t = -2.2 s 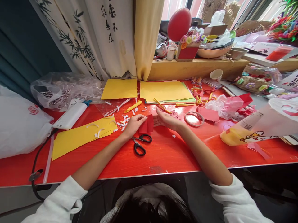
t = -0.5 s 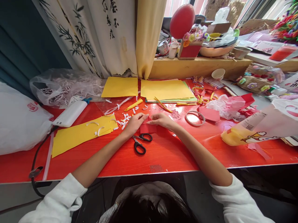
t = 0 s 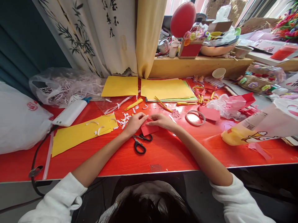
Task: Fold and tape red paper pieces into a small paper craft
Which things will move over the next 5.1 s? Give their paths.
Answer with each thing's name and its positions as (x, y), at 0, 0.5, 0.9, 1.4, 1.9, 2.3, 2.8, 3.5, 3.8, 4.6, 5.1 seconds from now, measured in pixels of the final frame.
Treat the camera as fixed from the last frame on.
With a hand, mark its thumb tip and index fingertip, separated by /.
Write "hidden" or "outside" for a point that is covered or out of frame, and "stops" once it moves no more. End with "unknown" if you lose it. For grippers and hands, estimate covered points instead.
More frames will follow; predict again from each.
small red folding paper: (149, 127) (149, 127) (149, 127) (149, 127) (149, 127) (149, 128) (148, 128) (147, 125) (147, 122) (148, 118) (148, 118)
right hand: (145, 123)/(154, 123) (147, 118)/(152, 124) (146, 119)/(151, 123) (148, 119)/(150, 124) (146, 119)/(151, 124) (149, 122)/(148, 125) (148, 121)/(149, 125) (148, 118)/(152, 123) (149, 116)/(151, 121) stops

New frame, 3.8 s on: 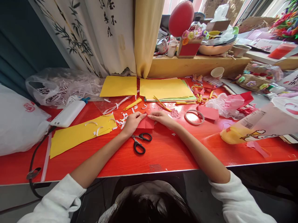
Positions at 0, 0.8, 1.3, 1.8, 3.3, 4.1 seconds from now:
small red folding paper: (146, 122) (147, 118) (147, 118) (147, 118) (148, 127) (149, 130)
right hand: (148, 116)/(150, 120) (148, 117)/(151, 121) (148, 117)/(151, 120) (148, 116)/(150, 120) (147, 119)/(148, 123) (147, 125)/(147, 127)

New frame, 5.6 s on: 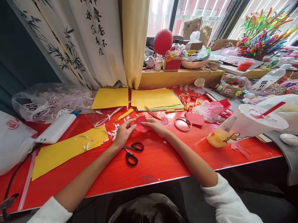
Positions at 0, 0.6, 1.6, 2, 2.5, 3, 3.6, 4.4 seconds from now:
small red folding paper: (142, 124) (137, 129) (138, 130) (136, 126) (135, 127) (136, 128) (136, 130) (136, 131)
left hand: (137, 125)/(137, 121) (134, 123)/(134, 122) (136, 125)/(137, 121) (136, 124)/(137, 121) (136, 124)/(137, 122) (136, 125)/(139, 123) (139, 125)/(138, 124) (136, 124)/(136, 127)
right hand: (141, 124)/(139, 124) (139, 126)/(139, 128) (140, 124)/(139, 122) (141, 124)/(139, 123) (140, 125)/(137, 124) (142, 124)/(138, 123) (140, 123)/(140, 127) (137, 127)/(142, 132)

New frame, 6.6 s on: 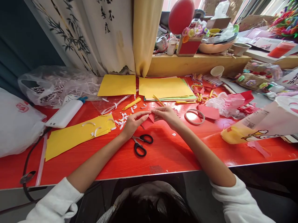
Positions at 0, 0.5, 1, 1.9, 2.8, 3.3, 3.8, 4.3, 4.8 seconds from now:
left hand: (147, 116)/(150, 113) (147, 114)/(149, 113) (149, 116)/(149, 114) (148, 116)/(149, 114) (149, 116)/(150, 115) (148, 116)/(148, 118) (148, 116)/(147, 118) (149, 116)/(149, 118) (150, 118)/(149, 121)
right hand: (151, 110)/(150, 115) (150, 113)/(151, 119) (151, 112)/(149, 114) (151, 109)/(150, 116) (150, 112)/(153, 118) (149, 113)/(151, 118) (148, 115)/(150, 119) (150, 113)/(151, 117) (150, 112)/(152, 117)

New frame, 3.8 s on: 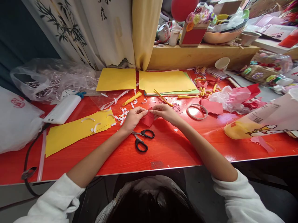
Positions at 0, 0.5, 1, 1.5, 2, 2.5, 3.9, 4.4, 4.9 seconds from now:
small red folding paper: (148, 118) (149, 118) (150, 119) (150, 119) (151, 118) (152, 115) (149, 119) (150, 120) (153, 109)
left hand: (149, 111)/(148, 113) (150, 111)/(149, 114) (151, 113)/(150, 116) (151, 113)/(149, 116) (153, 112)/(149, 117) (150, 111)/(150, 116) (149, 110)/(147, 112) (147, 110)/(144, 115) (147, 110)/(146, 107)
right hand: (149, 110)/(151, 114) (151, 108)/(152, 113) (151, 107)/(153, 112) (151, 108)/(153, 113) (151, 107)/(155, 113) (153, 104)/(156, 110) (149, 113)/(149, 116) (145, 119)/(152, 122) (151, 111)/(151, 112)

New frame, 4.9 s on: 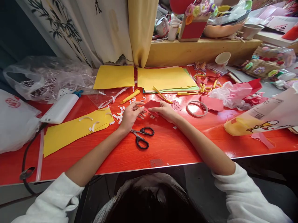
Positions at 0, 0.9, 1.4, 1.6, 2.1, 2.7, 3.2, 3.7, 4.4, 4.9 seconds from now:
small red folding paper: (152, 107) (151, 113) (150, 118) (150, 117) (152, 118) (152, 119) (153, 119) (152, 119) (151, 119) (150, 120)
left hand: (145, 107)/(145, 105) (145, 107)/(147, 107) (145, 108)/(147, 111) (146, 108)/(148, 111) (147, 109)/(147, 108) (146, 110)/(148, 110) (147, 108)/(145, 115) stops
right hand: (149, 109)/(149, 109) (148, 109)/(146, 111) (147, 113)/(148, 121) (147, 113)/(145, 119) (147, 115)/(146, 119) stops

